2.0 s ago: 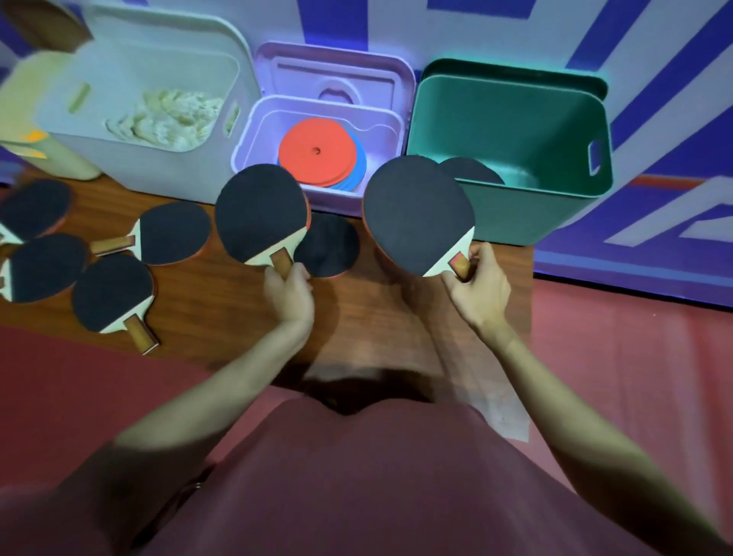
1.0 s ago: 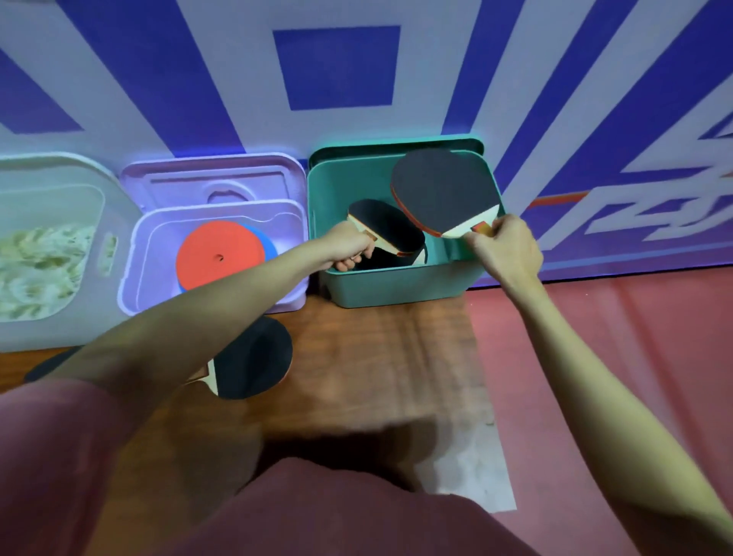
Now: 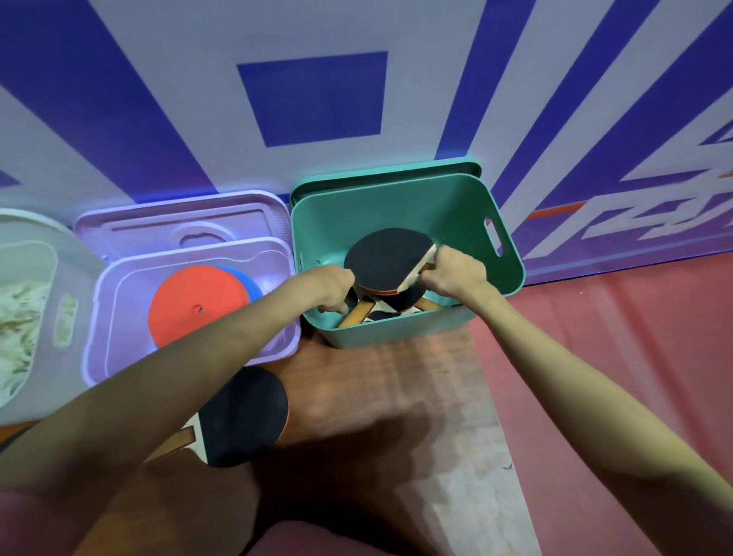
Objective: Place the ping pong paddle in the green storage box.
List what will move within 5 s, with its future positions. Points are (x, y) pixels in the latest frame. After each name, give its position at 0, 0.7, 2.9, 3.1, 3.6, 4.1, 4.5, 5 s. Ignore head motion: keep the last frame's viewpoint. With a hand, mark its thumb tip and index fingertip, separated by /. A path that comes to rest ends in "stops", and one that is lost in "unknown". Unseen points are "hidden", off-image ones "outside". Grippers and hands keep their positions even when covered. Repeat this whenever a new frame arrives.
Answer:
black ping pong paddle: (391, 261) (368, 276) (368, 276) (368, 276) (368, 276) (368, 276) hidden hidden
black ping pong paddle: (238, 417) (238, 417) (229, 420) (227, 435) (247, 459) (332, 414) (453, 284) (456, 219)
black ping pong paddle: hidden hidden outside outside outside (52, 487) (269, 302) (383, 258)
left hand: (344, 309)/(334, 301) (321, 307)/(331, 293) outside outside outside (121, 487)/(82, 493) (264, 325)/(250, 322) (360, 284)/(360, 281)
right hand: (426, 276)/(434, 270) (401, 297)/(403, 278) (127, 448)/(149, 451) (157, 471)/(153, 469) (203, 510)/(190, 525) (286, 496)/(285, 538) (420, 362)/(430, 395) (481, 270)/(495, 282)

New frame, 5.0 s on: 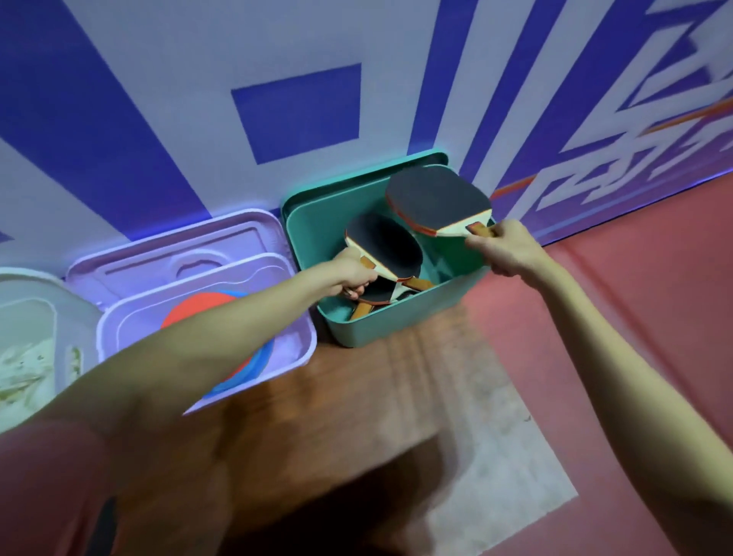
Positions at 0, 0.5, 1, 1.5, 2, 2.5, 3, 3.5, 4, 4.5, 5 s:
black ping pong paddle: (439, 202) (406, 228) (374, 257) (362, 275) (362, 275) (362, 275) (362, 275) (362, 275) (362, 275) (362, 275) hidden
black ping pong paddle: (384, 246) (377, 266) (395, 283) hidden hidden hidden hidden hidden hidden hidden hidden
black ping pong paddle: (103, 527) (103, 527) (103, 527) (103, 527) (103, 527) (103, 527) (103, 527) (88, 524) (146, 515) (320, 419) (428, 266)
black ping pong paddle: outside outside outside outside outside outside outside outside outside outside (308, 333)
left hand: (364, 277)/(365, 273) (374, 299)/(363, 294) (339, 286)/(337, 286) (301, 291)/(305, 274) (113, 502)/(111, 462) outside outside outside outside outside (249, 400)/(234, 366)
right hand: (471, 241)/(486, 248) (447, 244)/(466, 248) (418, 265)/(431, 262) (376, 264)/(375, 254) (241, 420)/(230, 393) outside outside outside outside outside (414, 369)/(429, 389)

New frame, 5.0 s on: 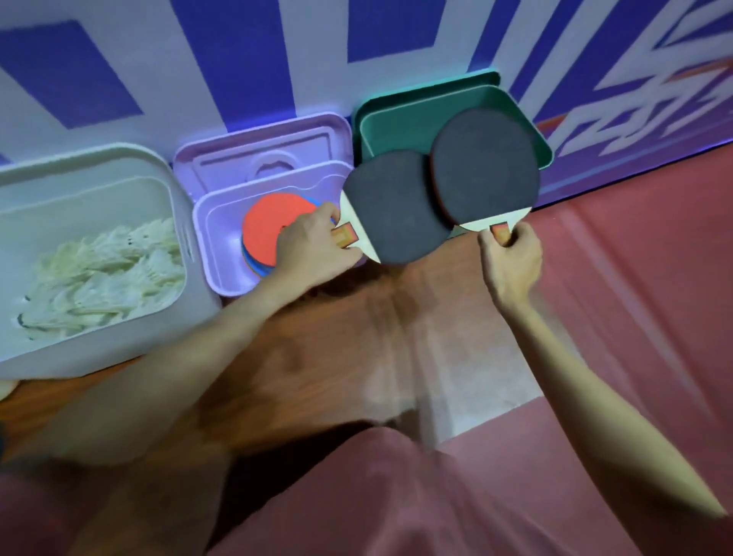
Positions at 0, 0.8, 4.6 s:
black ping pong paddle: (484, 170) (494, 111) (435, 194)
black ping pong paddle: (395, 206) (432, 163) hidden
left hand: (354, 250)/(339, 226) (425, 189)/(408, 182) (382, 370)/(359, 369)
right hand: (488, 230)/(500, 245) (509, 151)/(521, 161) (452, 316)/(452, 287)

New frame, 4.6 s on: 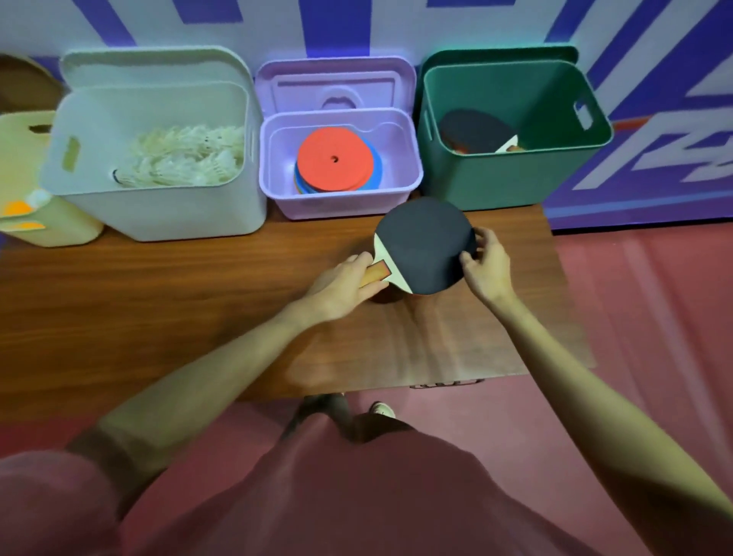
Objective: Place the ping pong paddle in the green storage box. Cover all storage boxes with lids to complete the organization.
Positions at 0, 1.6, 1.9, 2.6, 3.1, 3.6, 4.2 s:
black ping pong paddle: (423, 246) (481, 124) (482, 133) (482, 133) (482, 133) (482, 133) hidden
green box lid: (500, 55) (500, 55) (500, 55) (499, 57) (529, 14) (544, 64) (524, 107)
left hand: (386, 280)/(366, 275) (472, 135)/(450, 146) (475, 117)/(455, 116) (454, 47)/(464, 44) outside (510, 72)/(505, 65) (480, 160)/(483, 149)
right hand: (463, 254)/(471, 231) (523, 116)/(518, 103) (528, 109)/(521, 94) (557, 70)/(554, 58) outside (604, 74)/(610, 53) (574, 146)/(569, 138)

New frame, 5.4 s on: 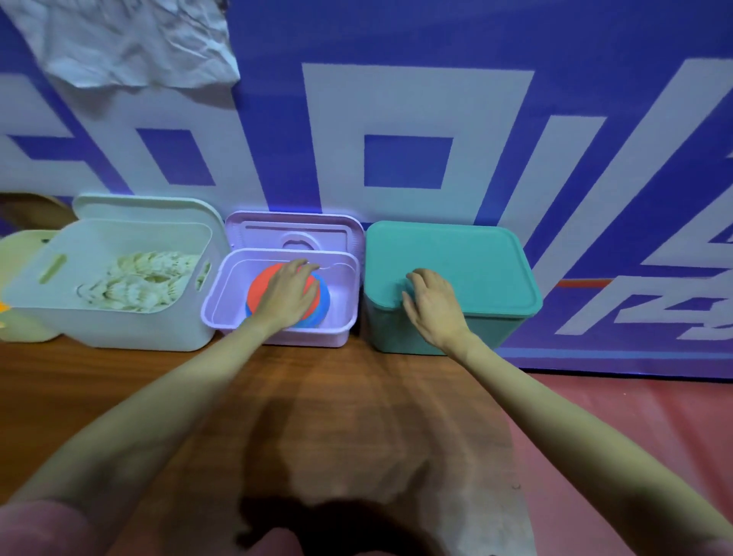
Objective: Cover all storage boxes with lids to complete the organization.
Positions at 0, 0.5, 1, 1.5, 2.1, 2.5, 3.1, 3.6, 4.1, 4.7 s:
purple box lid with handle: (295, 233) (295, 233) (287, 233) (288, 228) (284, 266) (284, 281) (286, 285) (284, 286) (286, 288) (293, 290)
left hand: (312, 284)/(314, 270) (231, 252)/(234, 233) (239, 220)/(246, 210) (221, 219)/(236, 210) (211, 296)/(225, 277) (215, 316)/(226, 297) (220, 321)/(229, 304) (214, 322)/(225, 307) (218, 325)/(226, 315) (100, 262)/(108, 246)
right hand: (408, 294)/(415, 284) (331, 269)/(330, 247) (323, 239)/(319, 221) (327, 218)/(319, 212) (312, 292)/(307, 286) (307, 326)/(304, 310) (305, 325)/(306, 318) (310, 323)/(306, 320) (303, 325)/(300, 321) (208, 276)/(217, 260)

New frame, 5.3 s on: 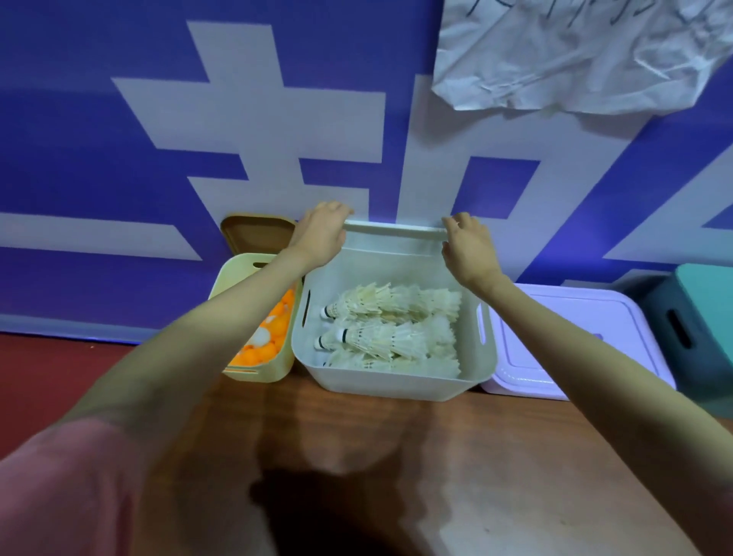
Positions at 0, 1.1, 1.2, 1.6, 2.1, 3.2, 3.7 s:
pale gray box lid: (392, 238) (395, 223) (392, 237) (396, 294) (390, 307) stops
left hand: (339, 226)/(348, 208) (327, 193)/(325, 195) (323, 217)/(321, 214) (326, 337)/(327, 325) (316, 367)/(324, 347) (302, 334)/(303, 318) (306, 335)/(301, 315)
right hand: (454, 244)/(450, 227) (480, 201)/(472, 203) (478, 225)/(472, 227) (464, 335)/(456, 331) (446, 376)/(438, 372) (477, 344)/(483, 345) (488, 350)/(493, 343)

